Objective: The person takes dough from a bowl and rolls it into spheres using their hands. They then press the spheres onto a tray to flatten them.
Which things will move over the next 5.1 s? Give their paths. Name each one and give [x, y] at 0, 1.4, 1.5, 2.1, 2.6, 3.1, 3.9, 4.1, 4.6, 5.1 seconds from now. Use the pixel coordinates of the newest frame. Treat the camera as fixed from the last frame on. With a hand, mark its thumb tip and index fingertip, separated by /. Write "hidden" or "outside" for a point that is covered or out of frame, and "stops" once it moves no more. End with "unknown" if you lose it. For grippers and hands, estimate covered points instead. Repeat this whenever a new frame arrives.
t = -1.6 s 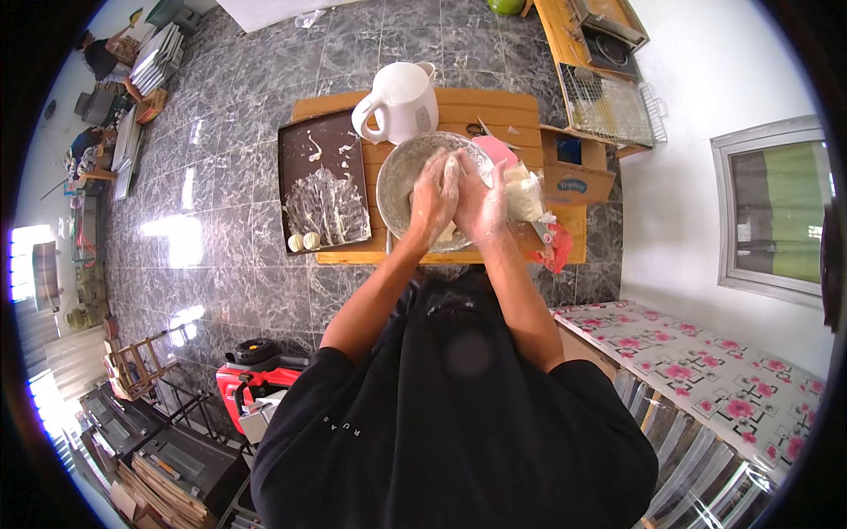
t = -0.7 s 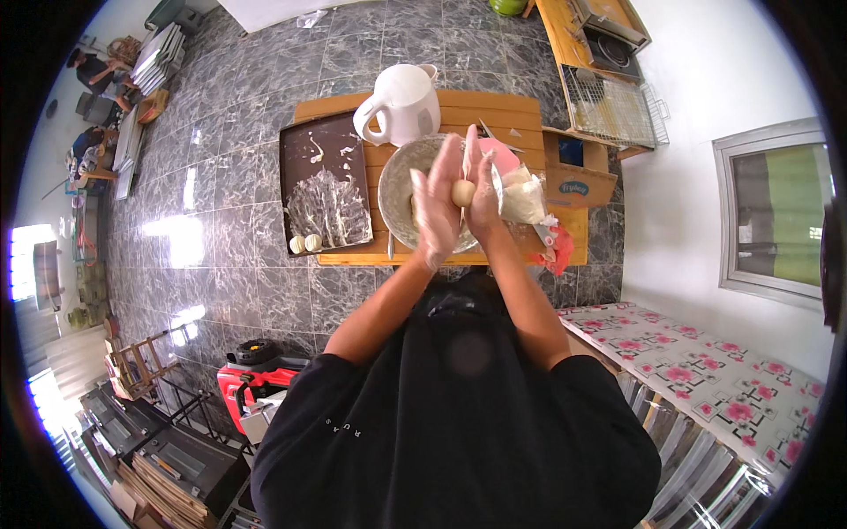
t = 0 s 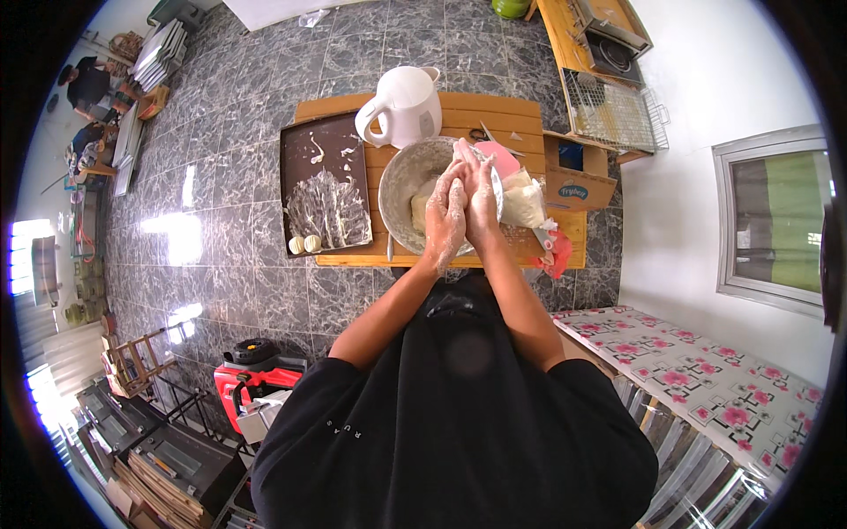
round dough ball: hidden hidden hidden [440, 183] hidden hidden hidden hidden hidden [459, 188]
left hand: [458, 182]/[464, 165] [464, 176]/[471, 149] [452, 163]/[460, 143] [424, 166]/[443, 168] [465, 185]/[472, 172] [450, 177]/[453, 161] [455, 181]/[449, 160] [463, 188]/[467, 170] [473, 197]/[472, 175] [430, 165]/[460, 167]
right hand: [487, 158]/[464, 144] [478, 164]/[432, 154] [484, 165]/[440, 154] [483, 165]/[462, 142] [473, 165]/[438, 155] [468, 172]/[433, 168] [486, 162]/[438, 159] [468, 174]/[430, 165] [479, 166]/[448, 154] [480, 172]/[449, 169]

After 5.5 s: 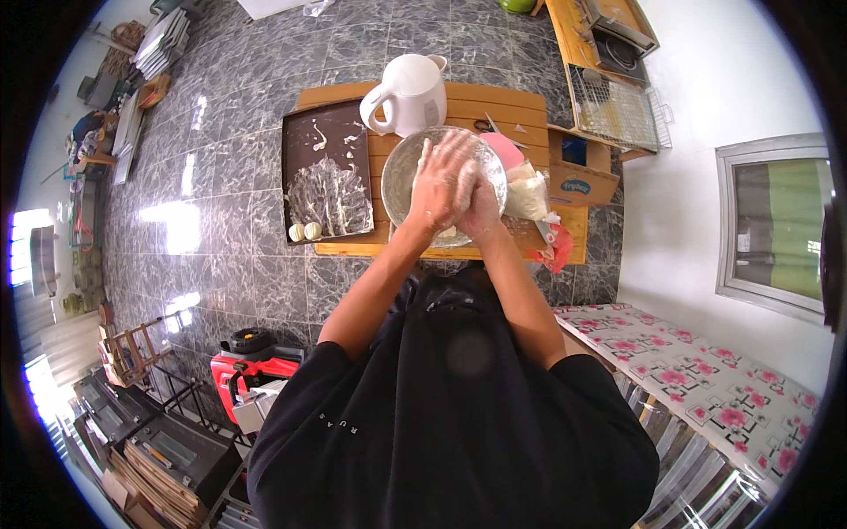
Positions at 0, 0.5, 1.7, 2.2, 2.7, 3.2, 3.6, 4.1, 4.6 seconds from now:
round dough ball: [465, 181] [470, 185] [462, 199] [473, 204] [469, 206] [463, 201] stops
metal fork: [392, 233] [392, 233] [392, 233] [392, 233] [390, 228] [380, 217] [414, 203] [461, 209] [459, 211]
left hand: [473, 166]/[474, 146] [462, 189]/[470, 161] [467, 213]/[466, 182] [386, 238]/[380, 240] [392, 236]/[382, 238] [377, 242]/[374, 235] [380, 229]/[383, 234] [420, 232]/[418, 240] [422, 234]/[420, 238]
right hand: [472, 162]/[443, 151] [490, 152]/[452, 139] [481, 163]/[440, 155] [490, 169]/[456, 162] [483, 171]/[451, 166] unknown

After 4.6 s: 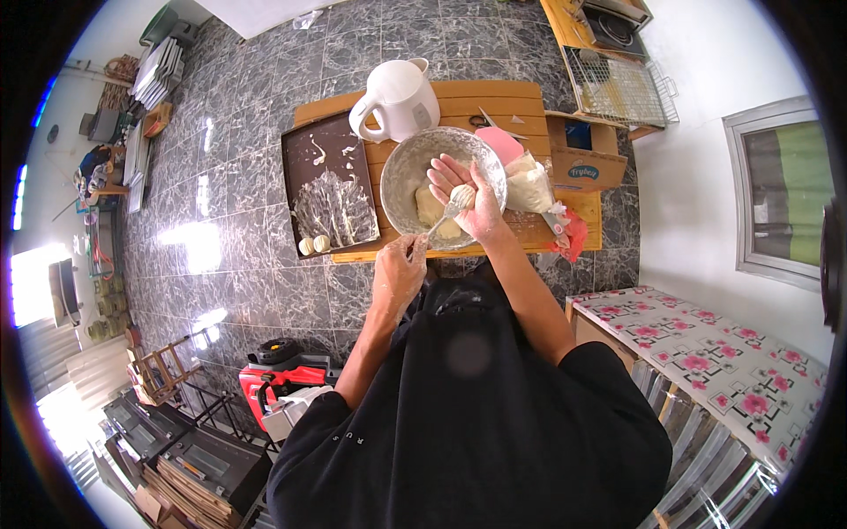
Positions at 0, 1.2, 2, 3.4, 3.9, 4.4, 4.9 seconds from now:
round dough ball: [463, 197] [462, 194] [463, 193] [451, 205] [434, 216] [408, 233] [370, 255]
metal fork: [441, 220] [440, 217] [440, 216] [389, 225] hidden hidden hidden
left hand: [422, 239]/[422, 243] [424, 236]/[424, 239] [422, 233]/[423, 238] [397, 227]/[393, 223] [443, 235]/[436, 193] [416, 249]/[414, 212] [378, 271]/[380, 244]
right hand: [478, 162]/[443, 158] [473, 161]/[441, 157] [473, 161]/[442, 158] [473, 165]/[431, 163] [449, 171]/[404, 179] [418, 181]/[375, 208] [372, 200]/[342, 252]

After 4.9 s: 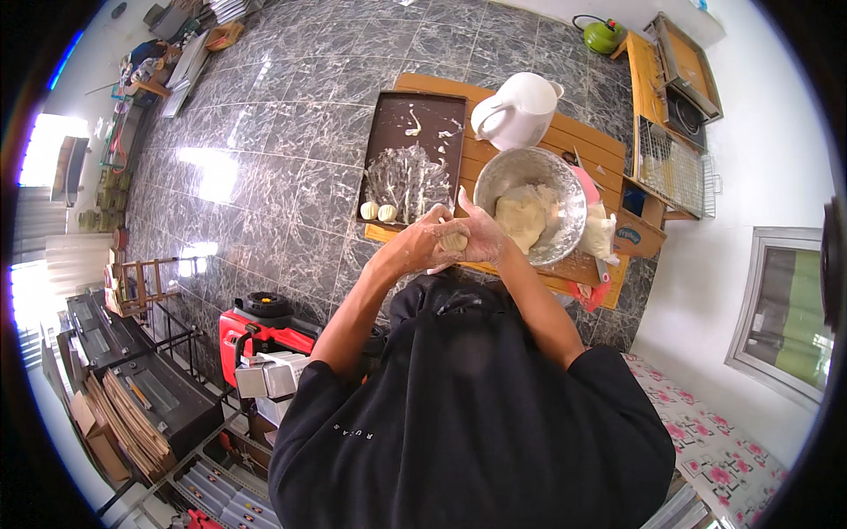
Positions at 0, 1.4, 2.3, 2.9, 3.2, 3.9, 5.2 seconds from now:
round dough ball: [454, 242] [427, 217] [411, 209] [409, 217] stops
left hand: [456, 260]/[469, 235] [432, 236]/[432, 203] [414, 217]/[419, 199] [413, 224]/[417, 209] [403, 201]/[410, 197] [409, 209]/[411, 209] [516, 234]/[520, 207]
right hand: [466, 191]/[425, 230] [445, 211]/[421, 215] [460, 221]/[436, 227] [472, 224]/[448, 228] [456, 224]/[443, 226] [419, 227]/[422, 217] [531, 230]/[541, 209]

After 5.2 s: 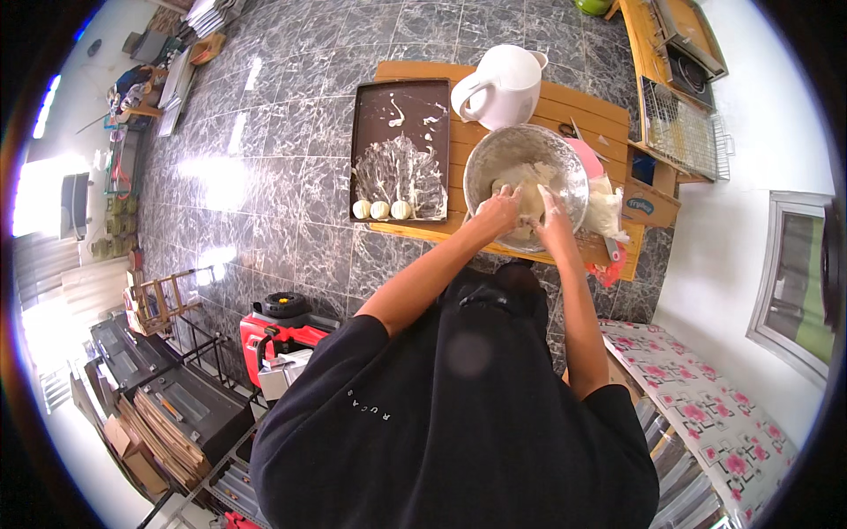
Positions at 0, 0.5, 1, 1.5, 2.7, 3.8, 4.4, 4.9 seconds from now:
torn lump of dough: hidden hidden hidden [508, 193] [507, 195] [512, 187] [522, 194] [533, 192]
left hand: [517, 217]/[520, 188] [508, 198]/[510, 193] [508, 207]/[508, 204] [511, 197]/[507, 191] [506, 198]/[509, 188] [515, 194]/[510, 188] [521, 189]/[517, 185] [521, 183]/[529, 193]
right hand: [532, 213]/[541, 190] [521, 220]/[518, 181] [513, 210]/[518, 198] [521, 206]/[519, 202] [513, 212]/[510, 190] [514, 203]/[512, 192] [516, 208]/[517, 174] [530, 203]/[533, 181]

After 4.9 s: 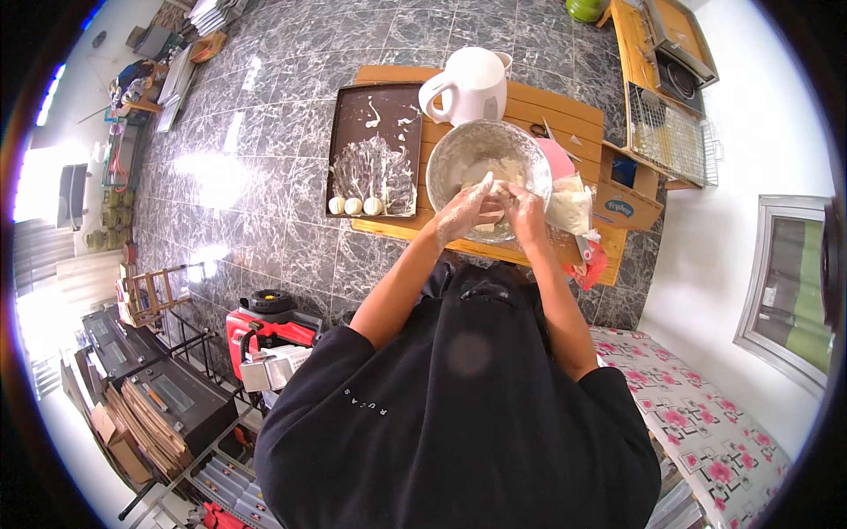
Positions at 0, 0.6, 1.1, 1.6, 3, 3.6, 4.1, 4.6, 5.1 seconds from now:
torn lump of dough: [499, 189] [502, 187] [499, 203] [507, 196] [491, 212] [494, 207] [495, 188] [500, 190] [505, 193]
left hand: [486, 180]/[496, 190] [498, 174]/[505, 191] [491, 183]/[502, 172] [476, 167]/[478, 152] [467, 186]/[470, 184] [482, 169]/[480, 158] [489, 194]/[488, 189] [491, 184]/[487, 181] [489, 184]/[503, 183]
right hand: [495, 199]/[499, 178] [509, 197]/[507, 183] [523, 188]/[506, 180] [512, 190]/[500, 187] [491, 204]/[480, 202] [491, 201]/[484, 201] [504, 184]/[489, 181] [508, 189]/[499, 180] [522, 184]/[506, 175]

